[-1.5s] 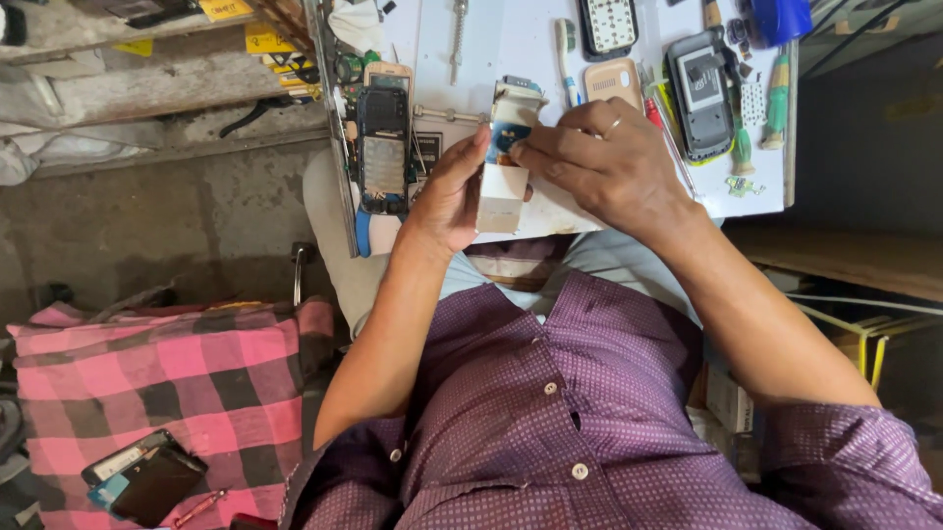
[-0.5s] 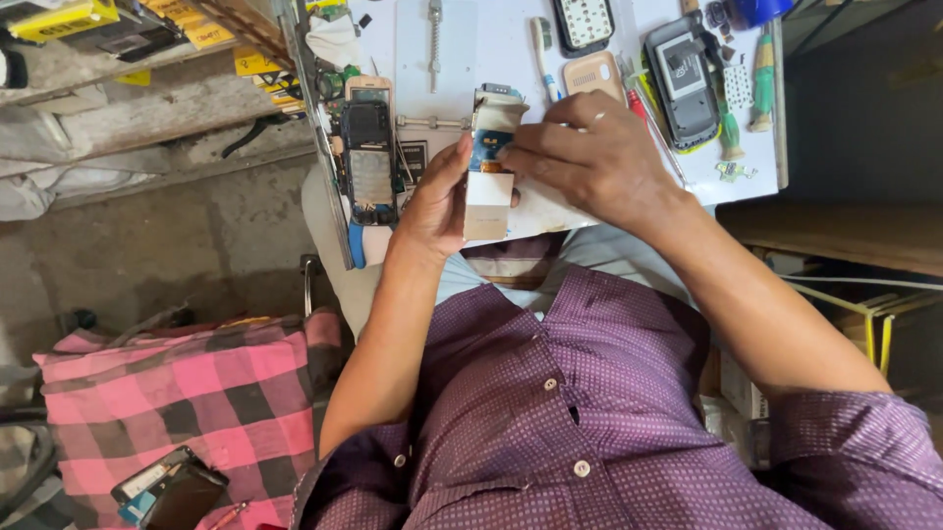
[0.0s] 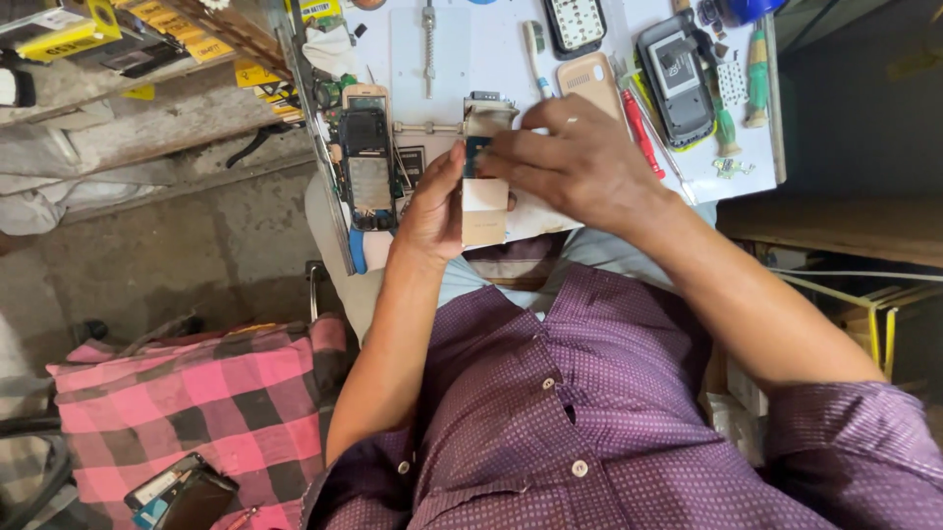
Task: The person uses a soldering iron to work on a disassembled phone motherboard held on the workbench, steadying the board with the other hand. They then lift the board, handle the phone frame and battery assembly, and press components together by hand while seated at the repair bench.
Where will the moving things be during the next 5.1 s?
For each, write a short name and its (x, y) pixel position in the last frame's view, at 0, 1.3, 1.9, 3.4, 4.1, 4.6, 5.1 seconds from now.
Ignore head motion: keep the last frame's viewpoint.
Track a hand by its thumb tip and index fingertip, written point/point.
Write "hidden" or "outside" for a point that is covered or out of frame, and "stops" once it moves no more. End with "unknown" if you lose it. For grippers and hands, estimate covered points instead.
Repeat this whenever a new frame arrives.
blue and white toothbrush: (538, 62) (538, 62) (538, 62) (505, 48) hidden hidden hidden
left hand: (453, 148)/(492, 157) (457, 143)/(499, 128) (450, 147)/(492, 129) (443, 143)/(491, 123) stops
right hand: (522, 178)/(488, 154) outside (755, 20)/(758, 4) (531, 79)/(549, 67) outside unknown

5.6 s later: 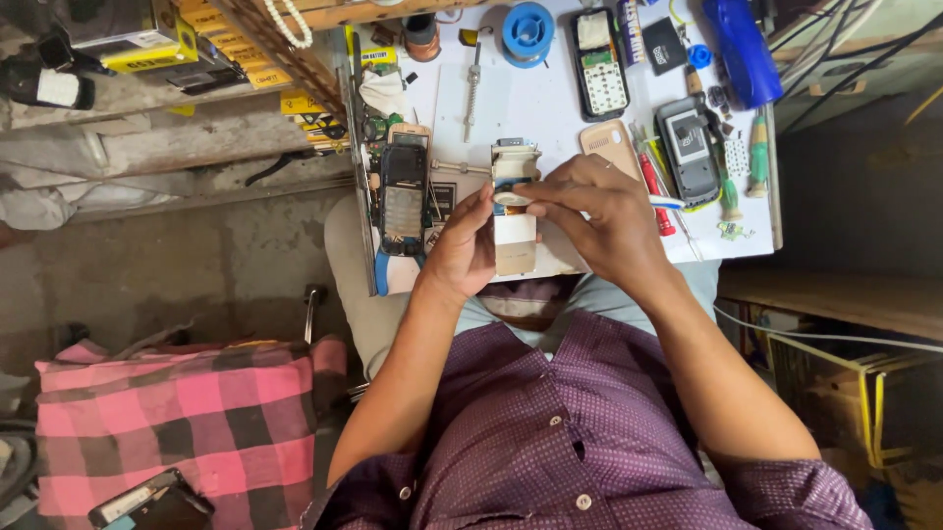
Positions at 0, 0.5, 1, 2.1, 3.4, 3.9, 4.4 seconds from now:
blue and white toothbrush: (648, 202) (652, 191) (665, 194) (682, 191) (649, 189) stops
right hand: (542, 213)/(526, 187) (556, 217)/(533, 195) (551, 221)/(539, 199) (551, 221)/(540, 200) (547, 227)/(534, 206) (542, 218)/(531, 197) (545, 221)/(536, 204)

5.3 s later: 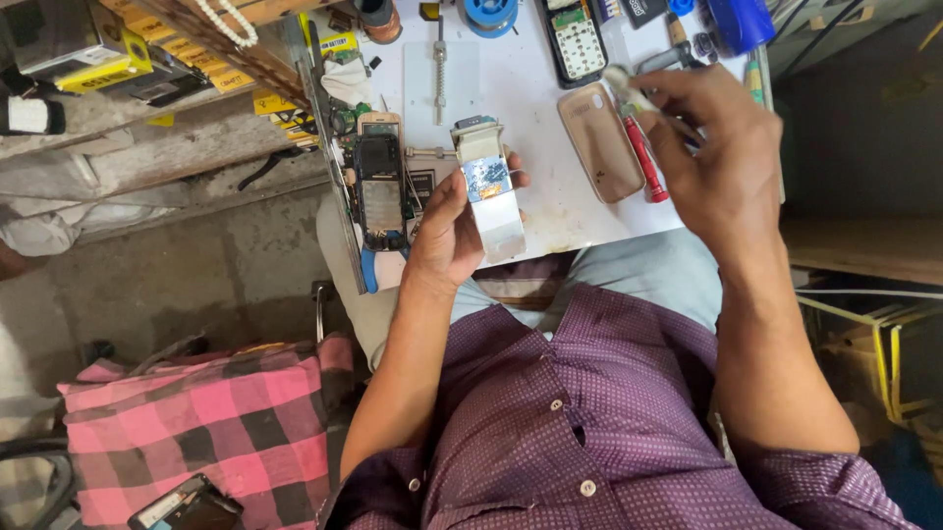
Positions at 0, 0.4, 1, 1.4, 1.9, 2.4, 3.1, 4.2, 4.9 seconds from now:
blue phone circuit board with attached display: (489, 188) (496, 184) (506, 201) (500, 196) (477, 190) (485, 186) (498, 188) stops
small white cloth: (348, 82) (348, 82) (327, 79) (418, 90) (534, 105) (546, 134) (501, 177) (518, 186) (513, 183)
left hand: (459, 181)/(501, 159) (464, 176)/(503, 155) (476, 169)/(506, 156) (471, 172)/(506, 160) (443, 179)/(488, 155) (453, 171)/(501, 153) (469, 172)/(498, 168) (465, 175)/(506, 165) (475, 178)/(501, 176)
right hand: (648, 133)/(645, 98) (631, 69)/(621, 53) (336, 85)/(330, 75) (319, 72)/(313, 63) (528, 89)/(550, 89) (540, 149)/(541, 126) (526, 192)/(499, 179) (542, 195)/(526, 181) (527, 199)/(503, 184)

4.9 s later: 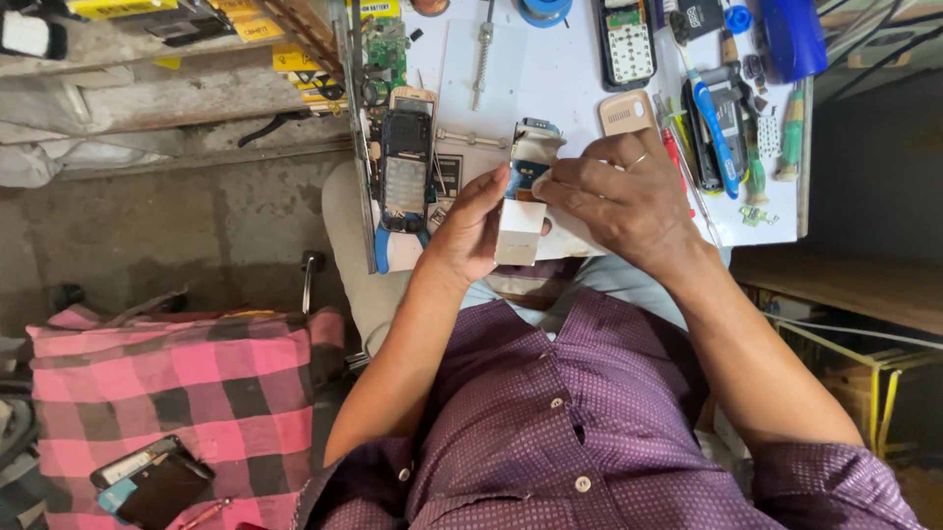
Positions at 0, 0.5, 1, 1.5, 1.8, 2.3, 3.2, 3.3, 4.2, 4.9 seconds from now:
blue phone circuit board with attached display: (525, 191) (523, 193) (524, 198) (530, 195) (529, 197) (531, 187) (536, 82) (537, 84) (567, 104) (567, 119)
small white cloth: (542, 184) (534, 183) (544, 184) (554, 185) (556, 185) (624, 174) (623, 144) (627, 136) hidden (586, 128)
left hand: (500, 173)/(526, 174) (499, 178)/(526, 182) (500, 176)/(530, 181) (504, 182)/(536, 182) (502, 183)/(533, 183) (495, 177)/(546, 154) (493, 59)/(547, 34) (494, 62)/(547, 35) (537, 99)/(573, 74) (535, 110)/(574, 87)
right hand: (556, 202)/(535, 184) (553, 205)/(531, 183) (555, 209)/(530, 187) (557, 204)/(536, 185) (557, 211)/(540, 192) (623, 179)/(629, 168) (617, 142)/(628, 129) (618, 132)/(629, 120) (611, 121)/(587, 109) (616, 126)/(591, 124)

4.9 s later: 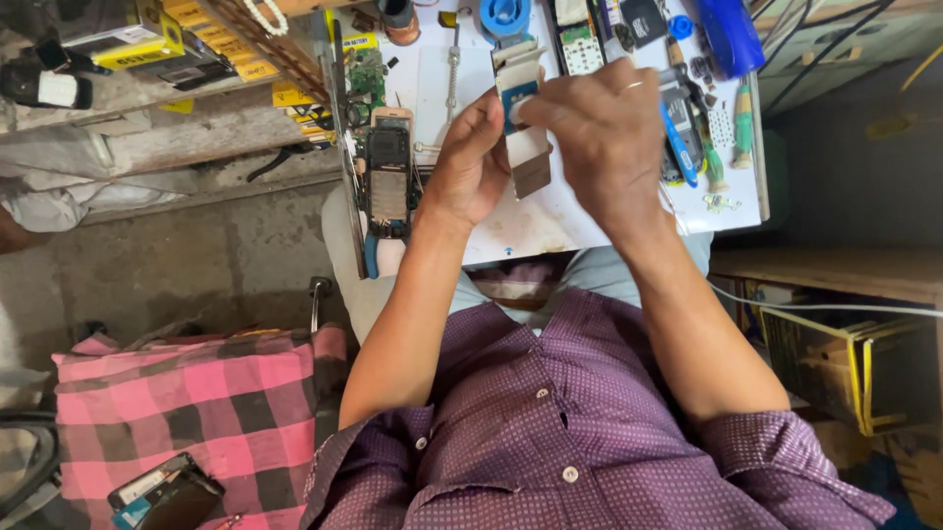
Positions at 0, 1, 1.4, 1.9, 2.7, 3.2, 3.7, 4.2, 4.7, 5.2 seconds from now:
blue phone circuit board with attached display: (522, 115) (524, 122) (533, 131) (532, 133) (485, 102) (483, 103) (489, 95) (503, 112) (513, 118) (513, 125)
small white cloth: (520, 110) (540, 103) (530, 124) (547, 124) (654, 95) (665, 91) stops
left hand: (489, 107)/(527, 87) (498, 110)/(529, 104) (503, 114)/(533, 114) (507, 116)/(541, 123) (447, 90)/(494, 65) (445, 88)/(490, 65) (450, 83)/(494, 59) (471, 106)/(505, 79) (482, 116)/(514, 91) (482, 116)/(510, 91)
right hand: (557, 113)/(533, 111) (558, 116)/(534, 115) (565, 128)/(541, 129) (561, 132)/(543, 131) (680, 86)/(677, 70) (694, 76)/(691, 68) (594, 105)/(592, 88) (519, 77)/(525, 54) (528, 70)/(539, 69) (532, 89)/(545, 77)

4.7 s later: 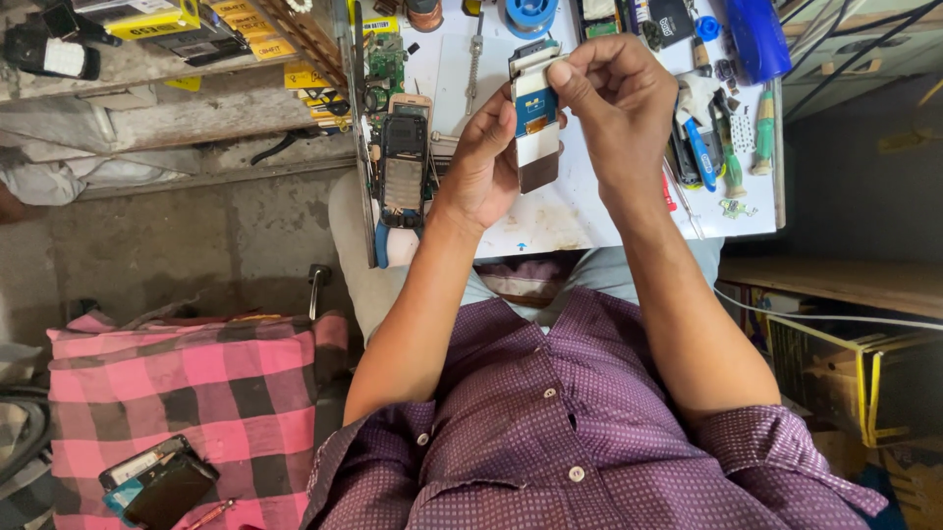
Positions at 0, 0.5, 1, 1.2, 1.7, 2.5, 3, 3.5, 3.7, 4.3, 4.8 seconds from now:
blue phone circuit board with attached display: (536, 115) (536, 123) (542, 133) (543, 135) (551, 133) (563, 151) (562, 148) (564, 152) (562, 148) (563, 156) (559, 163)
left hand: (506, 111)/(538, 88) (505, 112)/(534, 87) (515, 124)/(529, 89) (523, 130)/(533, 91) (541, 133)/(547, 96) (551, 138)/(571, 114) (545, 133)/(568, 113) (546, 136)/(562, 111) (544, 134)/(561, 113) (549, 135)/(573, 120) (562, 135)/(559, 115)
right hand: (556, 67)/(567, 66) (560, 87)/(573, 75) (537, 122)/(541, 100) (545, 122)/(542, 100) (551, 126)/(560, 110) (592, 114)/(594, 116) (593, 106)/(591, 101) (564, 125)/(577, 99) (576, 109)/(584, 98) (599, 92)/(607, 86) (575, 119)/(576, 109)

